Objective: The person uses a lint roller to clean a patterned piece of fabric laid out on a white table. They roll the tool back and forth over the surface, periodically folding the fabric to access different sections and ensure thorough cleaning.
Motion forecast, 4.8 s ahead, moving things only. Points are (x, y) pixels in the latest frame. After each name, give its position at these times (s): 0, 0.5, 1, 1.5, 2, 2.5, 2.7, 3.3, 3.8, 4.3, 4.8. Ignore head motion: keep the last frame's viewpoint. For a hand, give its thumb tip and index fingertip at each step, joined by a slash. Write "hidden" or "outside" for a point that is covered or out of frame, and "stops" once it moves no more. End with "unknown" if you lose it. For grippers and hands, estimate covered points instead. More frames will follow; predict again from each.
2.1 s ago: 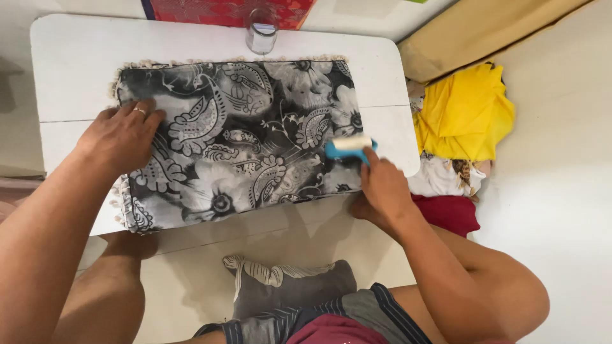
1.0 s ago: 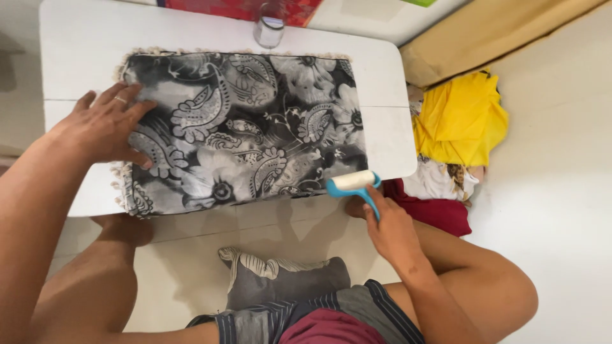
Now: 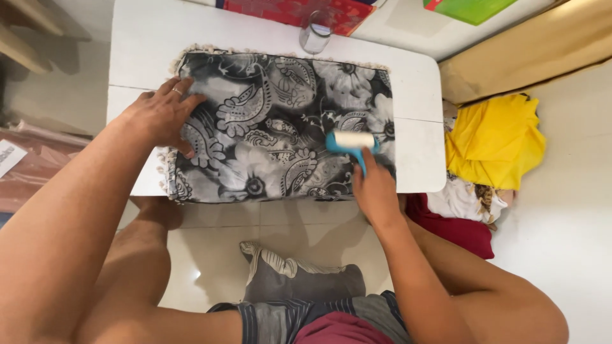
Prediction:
blue-handled lint roller: (353, 145) (321, 178) (307, 73) (320, 197) (254, 85) (258, 137) (274, 198) (212, 108) (206, 104) (222, 201) (336, 184)
left hand: (189, 159)/(203, 100) (189, 159)/(203, 99) (186, 159)/(204, 99) (187, 157)/(193, 89) (187, 155)/(186, 85) (185, 155)/(186, 86) (187, 154)/(187, 81) (167, 148)/(167, 76) (151, 102)/(179, 69) (180, 132)/(189, 111) (174, 203)/(200, 133)
right hand: (355, 168)/(363, 150) (328, 202)/(331, 181) (309, 89)/(316, 75) (331, 223)/(331, 196) (254, 112)/(262, 90) (248, 170)/(265, 146) (279, 227)/(284, 196) (206, 133)/(220, 113) (193, 139)/(210, 106) (233, 242)/(228, 205) (368, 194)/(349, 181)

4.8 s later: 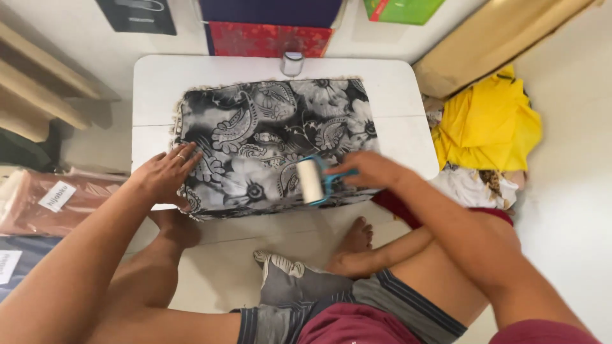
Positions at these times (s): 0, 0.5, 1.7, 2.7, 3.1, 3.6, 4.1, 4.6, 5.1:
blue-handled lint roller: (319, 181) (408, 127) (436, 4) stops
black and gray patterned fabric: (275, 145) (275, 145) (294, 140) (288, 135) (286, 162) (286, 168) (285, 166) (286, 167) (289, 161)
left hand: (185, 215)/(200, 153) (189, 152)/(176, 120) (214, 109)/(215, 74) (193, 81)/(193, 70) (182, 138)/(181, 123) (185, 198)/(192, 183) (215, 214)/(202, 202) (198, 157)/(202, 133) (204, 143)/(205, 138)
right hand: (343, 182)/(324, 173) (442, 141)/(426, 115) (354, 93)/(343, 63) (373, 66)/(370, 57) (381, 122)/(376, 113) (389, 167)/(382, 160) (383, 184)/(377, 174) (364, 131)/(355, 109) (367, 128)/(365, 124)

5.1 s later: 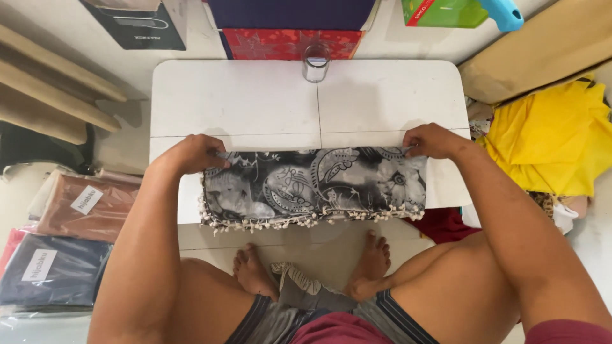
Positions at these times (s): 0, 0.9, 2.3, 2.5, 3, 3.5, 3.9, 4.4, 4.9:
blue-handled lint roller: (500, 11) (500, 11) (338, 130) (331, 123) (427, 122) (441, 120) (413, 153) (411, 132) (409, 133)
black and gray patterned fabric: (314, 184) (320, 167) (316, 170) stops
left hand: (223, 166)/(224, 159) (275, 153)/(260, 112) (236, 157)/(247, 132) (238, 161)/(246, 136) (237, 168)/(244, 138) (240, 167)/(245, 138) stops
right hand: (408, 154)/(405, 148) (372, 142)/(385, 107) (363, 134)/(352, 120) (353, 130)/(344, 115) (455, 128)/(443, 110) (464, 129)/(458, 108) (432, 157)/(437, 153) (432, 143)/(437, 140) (434, 135)/(440, 134)

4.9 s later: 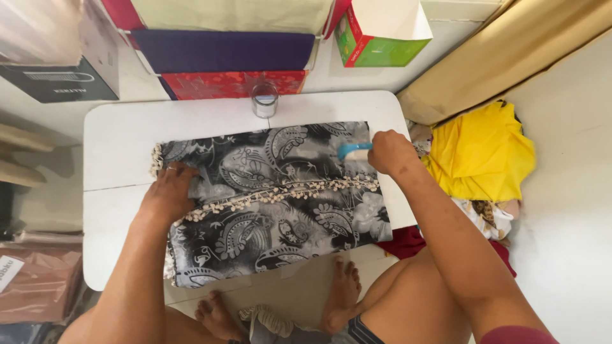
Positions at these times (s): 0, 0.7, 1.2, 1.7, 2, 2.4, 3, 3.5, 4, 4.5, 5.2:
blue-handled lint roller: (356, 151) (280, 157) (360, 150) (296, 159) (219, 176) (201, 179) (203, 166) (190, 155) (207, 151) (335, 135) (355, 141)
left hand: (192, 202)/(196, 175) (189, 205)/(184, 181) (190, 204)/(187, 179) (174, 187)/(175, 172) (166, 185)/(169, 169) (157, 179)/(167, 170) (161, 180)/(170, 175) (159, 164)/(160, 155) (163, 176)/(170, 167) (160, 179)/(173, 170) (184, 200)/(181, 185)
right hand: (377, 150)/(382, 149) (303, 161)/(288, 150) (385, 153)/(370, 139) (318, 155)/(300, 148) (244, 175)/(227, 168) (225, 180)/(204, 171) (222, 168)/(203, 159) (212, 157)/(192, 146) (230, 152)/(213, 140) (357, 136)/(342, 122) (369, 150)/(371, 142)

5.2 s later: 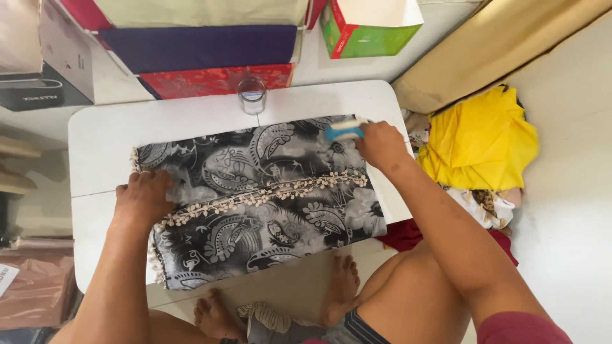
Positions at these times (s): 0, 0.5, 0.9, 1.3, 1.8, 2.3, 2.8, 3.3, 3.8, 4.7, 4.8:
blue-handled lint roller: (345, 132) (342, 138) (282, 153) (318, 156) (365, 147) (262, 163) (167, 185) (160, 163) (261, 141) (347, 139) (349, 123)
left hand: (172, 202)/(168, 187) (176, 203)/(171, 184) (184, 209)/(174, 184) (185, 209)/(173, 184) (183, 206)/(173, 183) (166, 187)/(160, 170) (155, 175)/(157, 152) (140, 180)/(140, 147) (146, 184)/(152, 168) (177, 205)/(180, 191) (175, 208)/(180, 194)
right hand: (359, 141)/(361, 132) (359, 143)/(364, 140) (309, 161)/(298, 146) (343, 160)/(325, 148) (385, 147)/(371, 134) (284, 158)/(265, 151) (192, 181)/(169, 175) (187, 160)/(163, 149) (287, 137)/(267, 130) (361, 151)/(362, 139) (359, 140)/(359, 125)

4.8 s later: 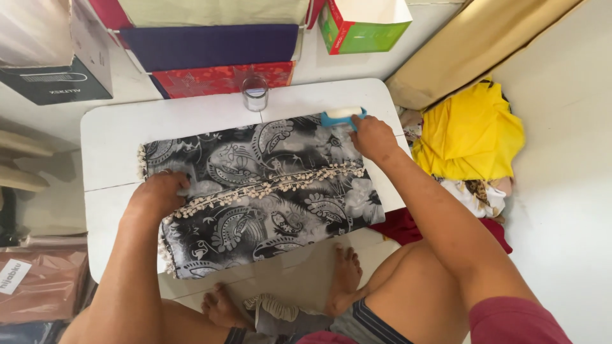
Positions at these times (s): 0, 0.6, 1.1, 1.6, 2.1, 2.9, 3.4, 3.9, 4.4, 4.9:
blue-handled lint roller: (344, 118) (344, 147) (294, 146) (196, 165) (200, 162) (251, 145) (251, 145) (251, 145) (241, 150) (219, 153)
left hand: (180, 203)/(184, 190) (182, 202)/(186, 187) (169, 197)/(170, 191) (152, 187)/(154, 180) (167, 208)/(168, 198) (177, 194)/(177, 191) (185, 210)/(174, 194) (176, 202)/(175, 197) (180, 188)/(178, 185) (187, 201)/(179, 182)
right hand: (355, 134)/(354, 120) (354, 157)/(361, 151) (316, 145)/(301, 138) (221, 159)/(202, 156) (230, 159)/(205, 152) (200, 187)/(201, 175) (199, 192)/(195, 188) (206, 196)/(202, 194) (241, 138)/(231, 127) (235, 155)/(227, 145)

